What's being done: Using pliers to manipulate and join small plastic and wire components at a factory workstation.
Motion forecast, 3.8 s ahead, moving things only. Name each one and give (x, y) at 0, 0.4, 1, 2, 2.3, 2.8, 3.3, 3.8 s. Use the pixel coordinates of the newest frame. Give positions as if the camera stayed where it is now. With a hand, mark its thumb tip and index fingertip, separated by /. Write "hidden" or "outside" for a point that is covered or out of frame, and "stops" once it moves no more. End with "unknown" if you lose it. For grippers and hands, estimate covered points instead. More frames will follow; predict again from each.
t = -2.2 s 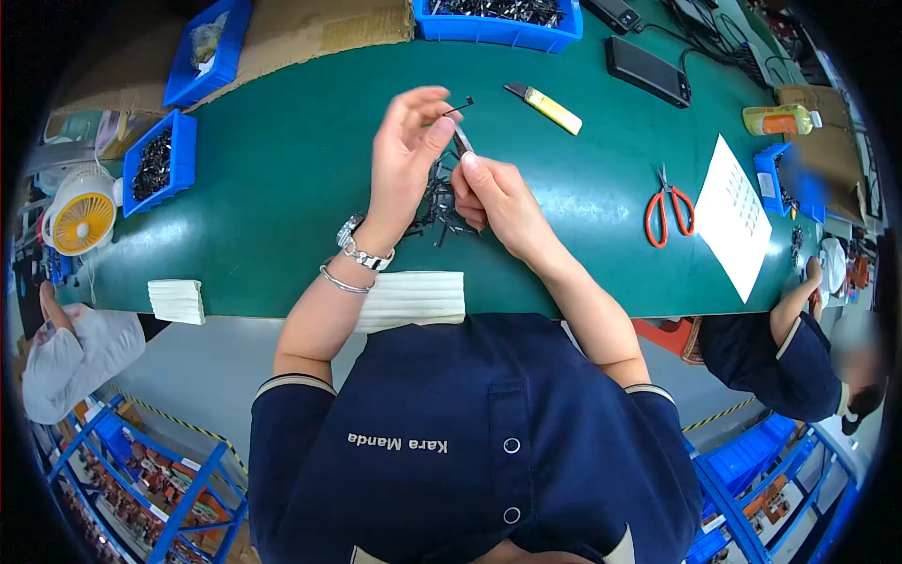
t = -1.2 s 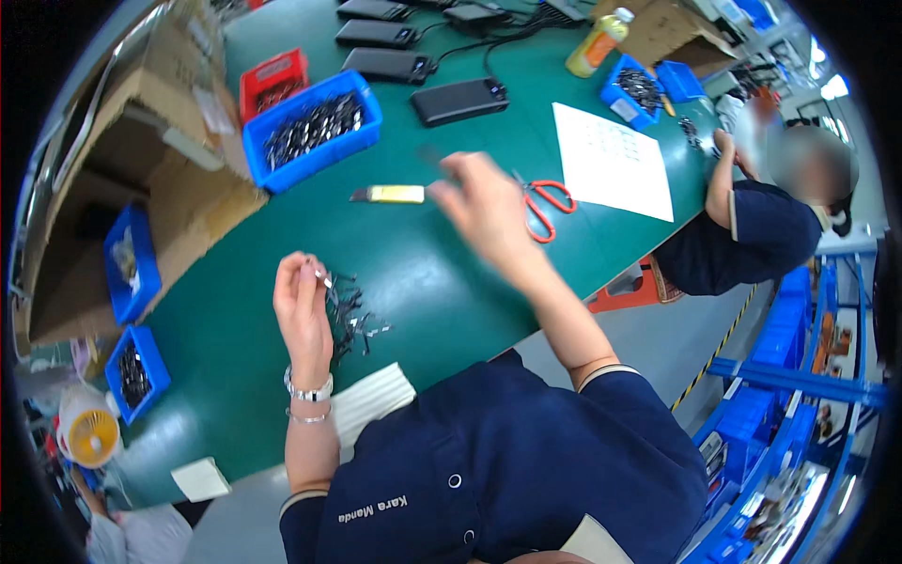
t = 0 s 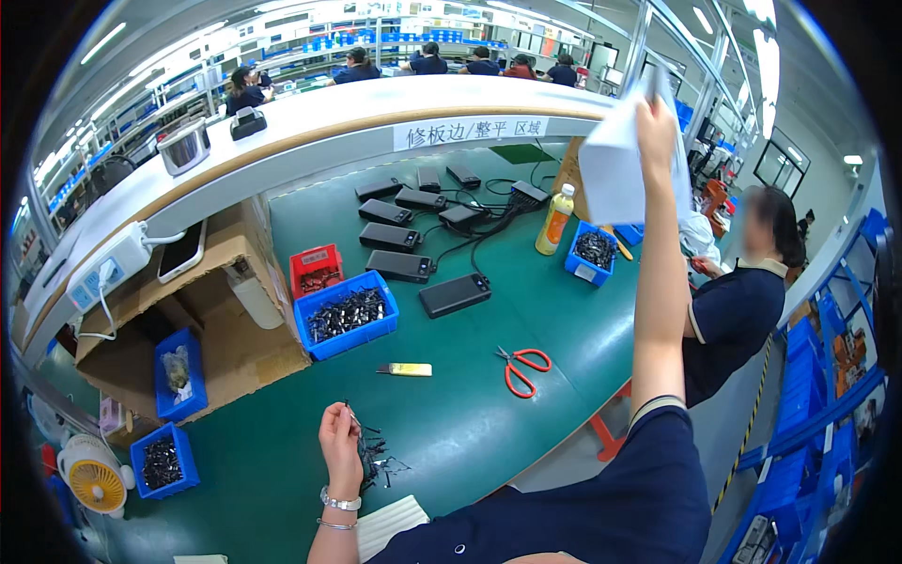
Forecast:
red-handled flat-nose pliers: (653, 87) (477, 78) (504, 61) (375, 425) (377, 423) (381, 424) (378, 426) (373, 425)
white printed paper sheet: (627, 162) (506, 66) (467, 94) hidden hidden hidden hidden hidden
right hand: (639, 99)/(639, 101) (457, 71)/(470, 78) (521, 35)/(495, 50) (377, 420)/(388, 450) (378, 421)/(394, 450) (380, 424)/(394, 433) (376, 424)/(389, 449) (374, 425)/(387, 452)

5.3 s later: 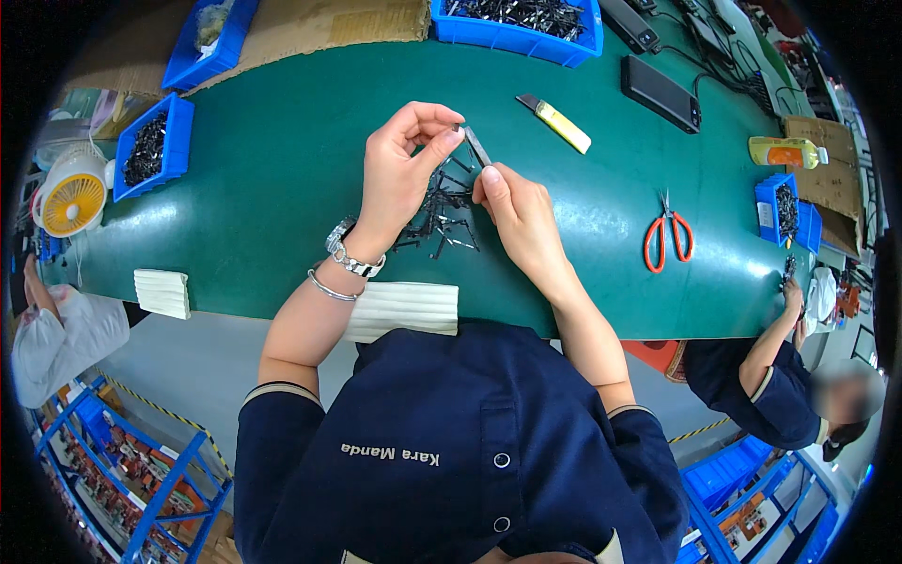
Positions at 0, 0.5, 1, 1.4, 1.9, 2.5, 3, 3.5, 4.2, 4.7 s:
red-handled flat-nose pliers: (485, 164) (484, 165) (483, 164) (480, 163) (511, 165) (509, 169) (598, 62) (549, 126) (537, 134) (519, 140)
small black bent component with metal tab: (459, 128) (461, 129) (459, 129) (456, 129) (469, 138) (473, 140) (563, 39) hidden hidden hidden
small black bent component with metal tab: hidden hidden hidden hidden hidden hidden hidden (454, 163) (459, 144) (460, 131)
left hand: (459, 133)/(457, 120) (459, 134)/(454, 124) (456, 135)/(452, 125) (450, 135)/(446, 125) (466, 142)/(472, 129) (473, 151)/(477, 130) (429, 106)/(431, 84) (449, 168)/(446, 158) (458, 151)/(459, 143) (460, 134)/(456, 128)
right hand: (486, 169)/(483, 196) (487, 167)/(478, 201) (485, 166)/(474, 199) (480, 168)/(480, 195) (477, 177)/(479, 183) (476, 180)/(486, 182) (559, 54)/(553, 73) (558, 125)/(524, 144) (549, 129)/(510, 133) (525, 138)/(498, 151)

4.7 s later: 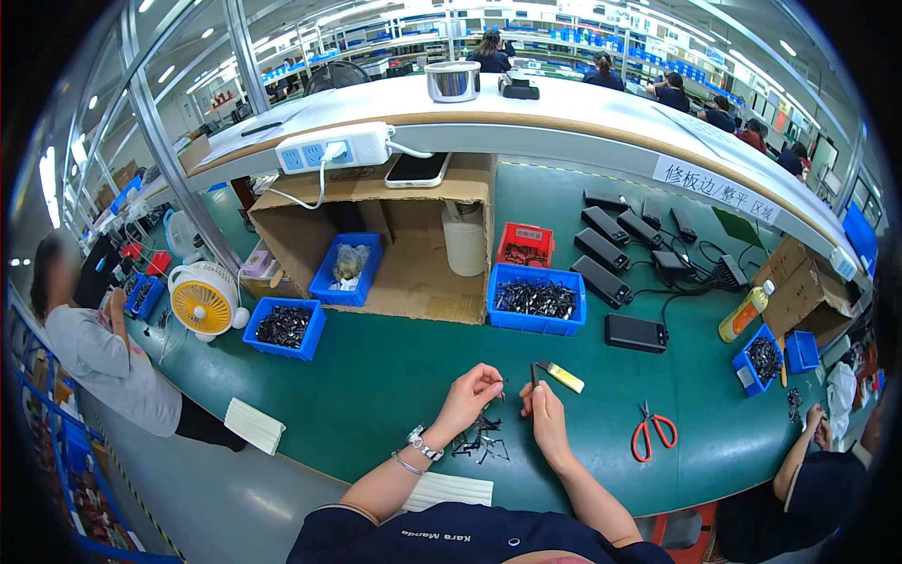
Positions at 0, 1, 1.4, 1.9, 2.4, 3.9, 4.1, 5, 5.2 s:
red-handled flat-nose pliers: (536, 388) (509, 403) (508, 406) (508, 404) (510, 402) (512, 413) (510, 414) (526, 402) (525, 401)
right hand: (538, 386)/(524, 396) (513, 403)/(502, 425) (512, 404)/(502, 429) (510, 404)/(507, 427) (512, 405)/(510, 421) (499, 413)/(505, 435) (496, 416)/(505, 435) (511, 402)/(507, 415) (512, 402)/(509, 415)

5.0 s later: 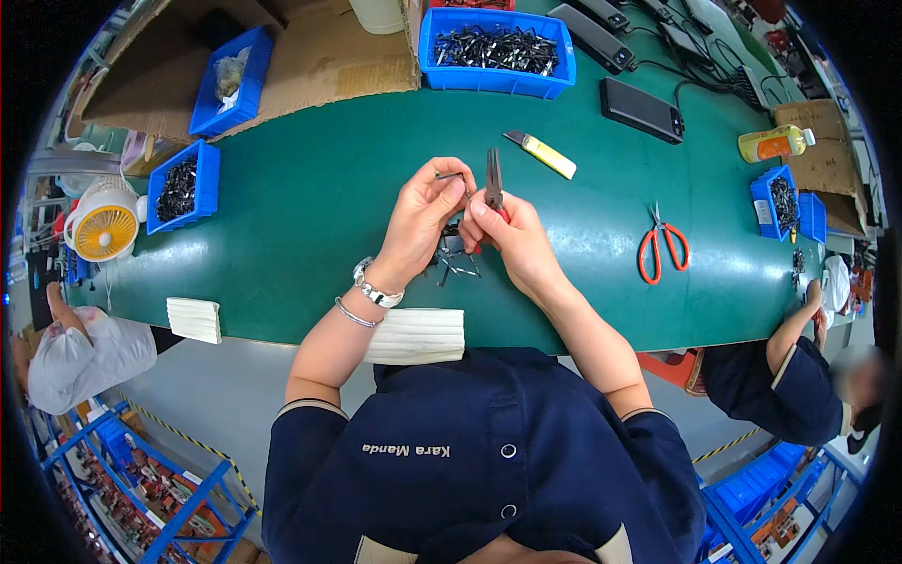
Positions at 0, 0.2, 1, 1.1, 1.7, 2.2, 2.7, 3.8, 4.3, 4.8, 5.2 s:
red-handled flat-nose pliers: (495, 199) (494, 197) (473, 195) (473, 195) (472, 193) (471, 193) (497, 192) (496, 195) (473, 195) stops
left hand: (458, 181)/(465, 174) (458, 182)/(468, 171) (450, 173)/(450, 162) (450, 173)/(448, 162) (449, 176)/(445, 165) (449, 175)/(445, 166) (452, 176)/(454, 162) (463, 180)/(463, 158) (443, 169)/(435, 155) stops

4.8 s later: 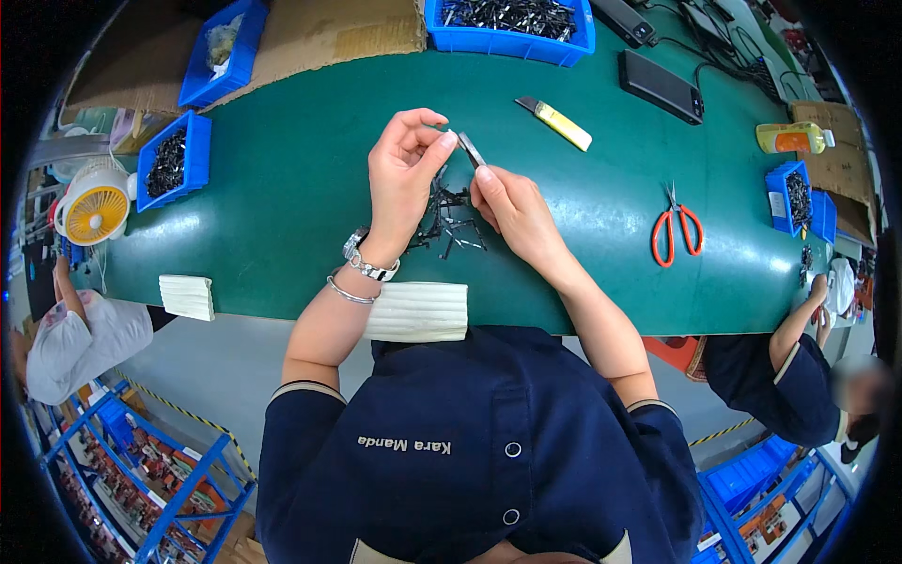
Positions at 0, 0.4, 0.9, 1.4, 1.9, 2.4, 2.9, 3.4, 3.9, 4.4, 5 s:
red-handled flat-nose pliers: (479, 164) (478, 164) (479, 163) (500, 162) (512, 168) (513, 165) (546, 61) (546, 148) (512, 177) (503, 186) (516, 167)
small black bent component with metal tab: (452, 131) (450, 131) (450, 132) (453, 136) (470, 139) (475, 140) (510, 49) hidden hidden hidden hidden
small black bent component with metal tab: hidden hidden hidden hidden hidden hidden hidden hidden hidden (455, 158) (486, 163)
left hand: (450, 136)/(442, 121) (450, 137)/(441, 121) (449, 138)/(438, 123) (451, 137)/(443, 120) (474, 151)/(475, 127) (476, 151)/(482, 126) (423, 123)/(414, 83) (446, 184)/(441, 167) (462, 181)/(457, 166) (453, 152)/(451, 132) (480, 166)/(482, 159)
right hand: (480, 167)/(481, 202) (480, 167)/(481, 201) (476, 170)/(484, 195) (478, 170)/(481, 186) (479, 179)/(486, 184) (479, 178)/(486, 184) (509, 72)/(517, 89) (525, 145)/(522, 160) (494, 187)/(508, 188) (508, 193)/(525, 196) (508, 166)/(492, 193)

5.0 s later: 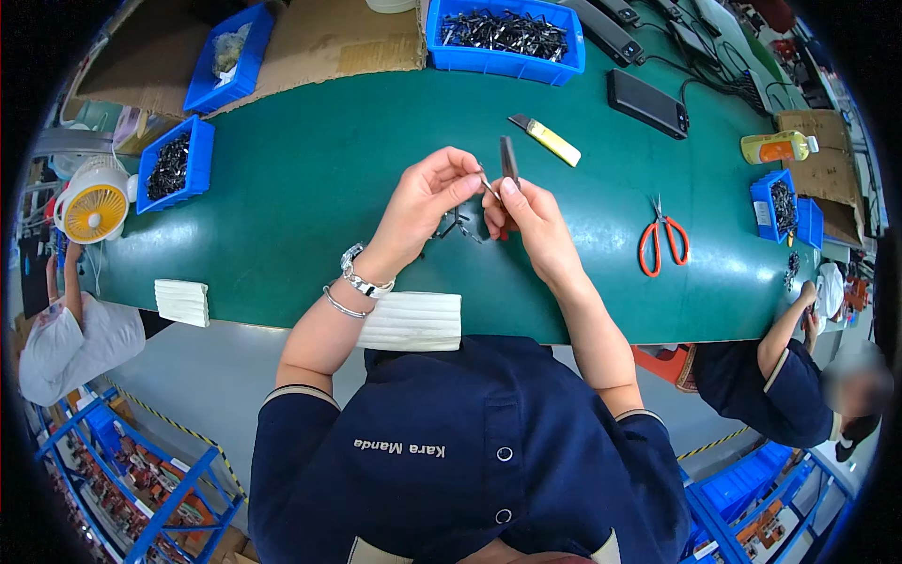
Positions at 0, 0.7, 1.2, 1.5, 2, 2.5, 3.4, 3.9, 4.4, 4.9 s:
red-handled flat-nose pliers: (510, 180) (484, 189) (482, 188) (477, 197) (485, 195) (508, 190) (488, 185) (486, 183) (483, 184) (502, 183)
small black bent component with metal tab: (482, 176) (464, 152) (473, 154) (467, 159) (462, 163) (472, 168) (465, 157) (462, 156) (463, 156) (465, 162)
left hand: (477, 178)/(478, 173) (460, 159)/(459, 153) (469, 163)/(467, 155) (464, 169)/(467, 168) (455, 157)/(458, 157) (474, 171)/(482, 164) (465, 163)/(463, 152) (463, 162)/(461, 151) stops
right hand: (502, 179)/(487, 205) (488, 191)/(481, 230) (487, 191)/(485, 233) (484, 194)/(484, 240) (487, 186)/(473, 225) (489, 191)/(483, 213) (489, 189)/(492, 218) (487, 188)/(491, 216) (483, 187)/(484, 223) (483, 187)/(483, 203)

